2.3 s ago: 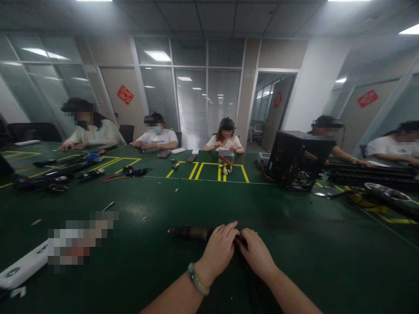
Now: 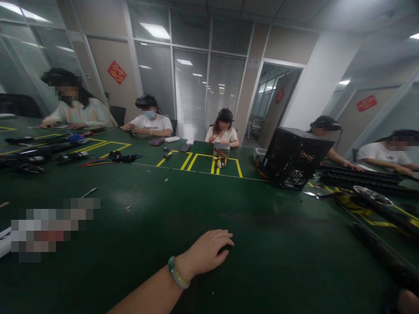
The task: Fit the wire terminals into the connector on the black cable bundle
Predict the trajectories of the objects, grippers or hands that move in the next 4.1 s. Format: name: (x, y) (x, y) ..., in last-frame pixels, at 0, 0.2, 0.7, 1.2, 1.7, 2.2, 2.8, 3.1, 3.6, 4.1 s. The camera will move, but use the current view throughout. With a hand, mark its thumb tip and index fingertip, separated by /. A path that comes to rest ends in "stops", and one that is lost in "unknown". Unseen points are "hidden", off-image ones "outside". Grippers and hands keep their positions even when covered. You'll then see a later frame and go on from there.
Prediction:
black cable bundle: hidden hidden hidden (240, 276) (227, 266) (213, 241) (207, 226) stops
left hand: (228, 255)/(236, 246) (229, 254)/(236, 246) (229, 255)/(235, 246) (234, 285)/(251, 256) (233, 282)/(244, 258) (220, 250)/(228, 233) (211, 233)/(218, 224) (215, 230)/(217, 224) (212, 231)/(219, 226) (216, 230)/(219, 229)

